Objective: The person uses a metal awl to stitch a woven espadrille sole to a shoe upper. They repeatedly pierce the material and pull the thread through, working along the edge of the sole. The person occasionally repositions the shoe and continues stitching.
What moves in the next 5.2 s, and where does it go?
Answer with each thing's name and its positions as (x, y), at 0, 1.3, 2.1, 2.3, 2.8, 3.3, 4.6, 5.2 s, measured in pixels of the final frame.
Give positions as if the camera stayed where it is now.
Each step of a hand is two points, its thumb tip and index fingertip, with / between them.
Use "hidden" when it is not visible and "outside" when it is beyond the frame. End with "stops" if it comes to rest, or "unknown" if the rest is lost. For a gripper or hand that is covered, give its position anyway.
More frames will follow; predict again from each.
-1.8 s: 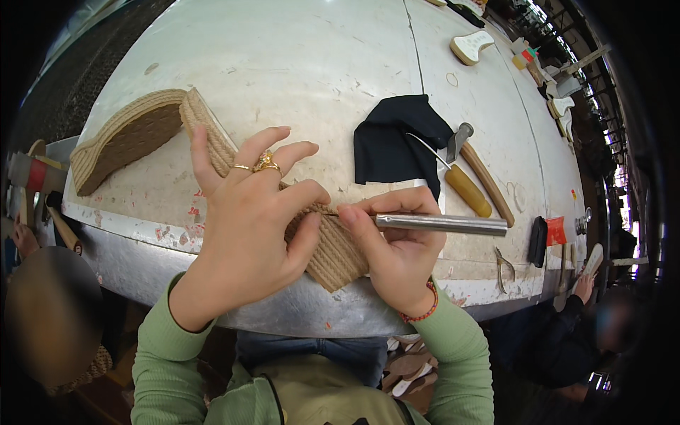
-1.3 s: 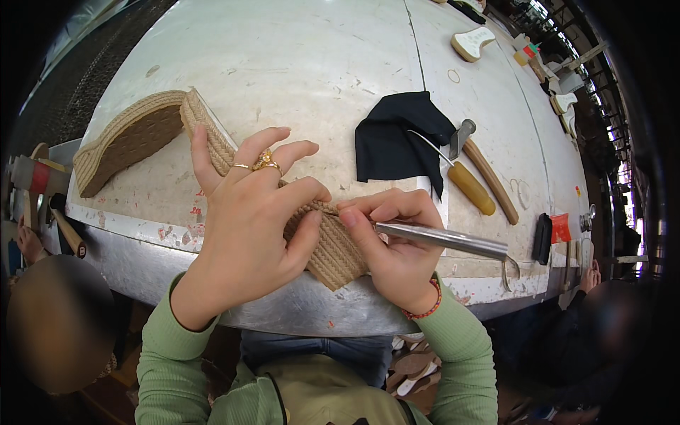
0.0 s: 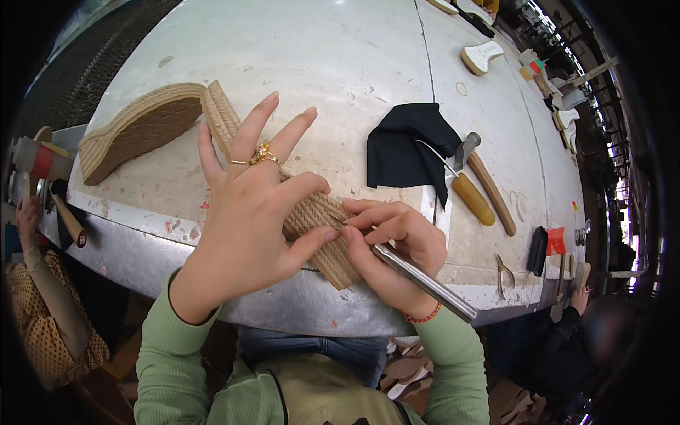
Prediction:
woven jute wedge sole: (289, 202) (290, 203) (292, 203) (295, 202) (294, 204) (294, 203) (234, 149) (270, 161)
steel-handled awl: (409, 271) (427, 225) (423, 209) (423, 222) (424, 228) (428, 234) (396, 145) (394, 138)
left hand: (325, 230)/(307, 202) (310, 221)/(312, 204) (313, 224)/(313, 202) (316, 220)/(316, 201) (315, 223)/(315, 202) (314, 223)/(314, 202) (226, 99)/(230, 73) (227, 93)/(230, 74)
right hand: (349, 233)/(372, 240) (354, 212)/(383, 211) (358, 205)/(385, 200) (358, 208)/(386, 201) (355, 209)/(381, 207) (356, 212)/(380, 215) (361, 140)/(377, 147) (353, 135)/(369, 142)

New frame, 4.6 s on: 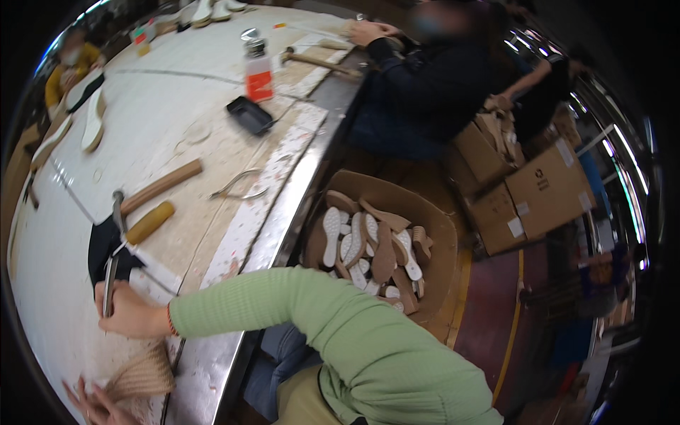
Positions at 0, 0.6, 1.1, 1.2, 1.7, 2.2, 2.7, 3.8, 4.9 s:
woven jute wedge sole: (119, 387) (139, 354) (143, 337) (143, 337) (123, 358) (125, 364) (134, 364) (123, 373) (121, 374)
steel-handled awl: (108, 289) (106, 287) (107, 268) (108, 267) (115, 275) (124, 278) (124, 266) (146, 343) (136, 331)
left hand: (90, 384)/(77, 375) (92, 372)/(81, 365) (87, 366)/(84, 357) (87, 371)/(82, 362) (95, 373)/(75, 371) (98, 376)/(75, 370) (114, 372)/(76, 369) (134, 363)/(86, 374) (130, 364)/(81, 377)
right hand: (104, 318)/(107, 309) (102, 321)/(106, 310) (101, 301)/(105, 288) (103, 303)/(106, 289) (109, 314)/(112, 301) (115, 319)/(119, 308) (111, 301)/(114, 292) (137, 359)/(130, 352) (130, 351)/(126, 344)

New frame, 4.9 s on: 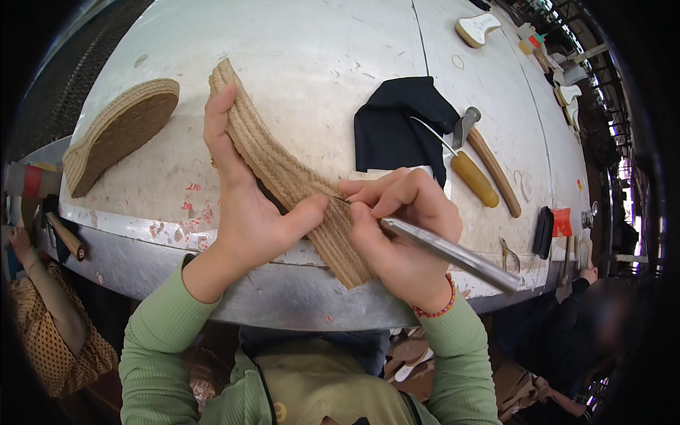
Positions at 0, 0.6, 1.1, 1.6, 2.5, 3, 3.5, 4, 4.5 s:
steel-handled awl: (430, 242) (444, 232) (446, 223) (431, 242) (429, 245) (430, 242) (432, 235) (430, 241) (432, 243)
left hand: (314, 193)/(231, 85) (310, 195)/(236, 86) (298, 188)/(240, 85) (310, 191)/(244, 85) unknown
right hand: (358, 207)/(383, 210) (366, 201)/(390, 208) (358, 194)/(382, 191) (352, 203)/(374, 210) (351, 205)/(373, 212) (349, 200)/(374, 209) (347, 194)/(373, 202) (349, 198)/(374, 206) (354, 203)/(378, 209)

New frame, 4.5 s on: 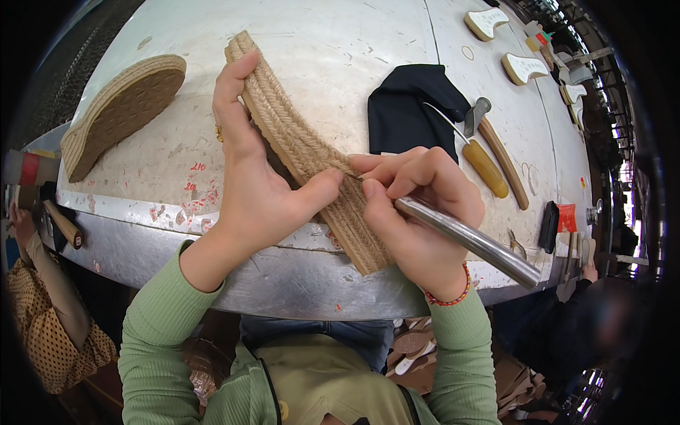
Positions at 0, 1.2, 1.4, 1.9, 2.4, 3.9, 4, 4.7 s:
steel-handled awl: (450, 228) (459, 208) (459, 198) (466, 203) (452, 202) (447, 211) (447, 212) (444, 205)
right hand: (370, 185)/(396, 192) (373, 180)/(404, 188) (374, 175)/(404, 182) (376, 176)/(404, 186) (368, 175)/(396, 183) (363, 181)/(391, 188) (362, 182)/(390, 189) (359, 171)/(385, 179)

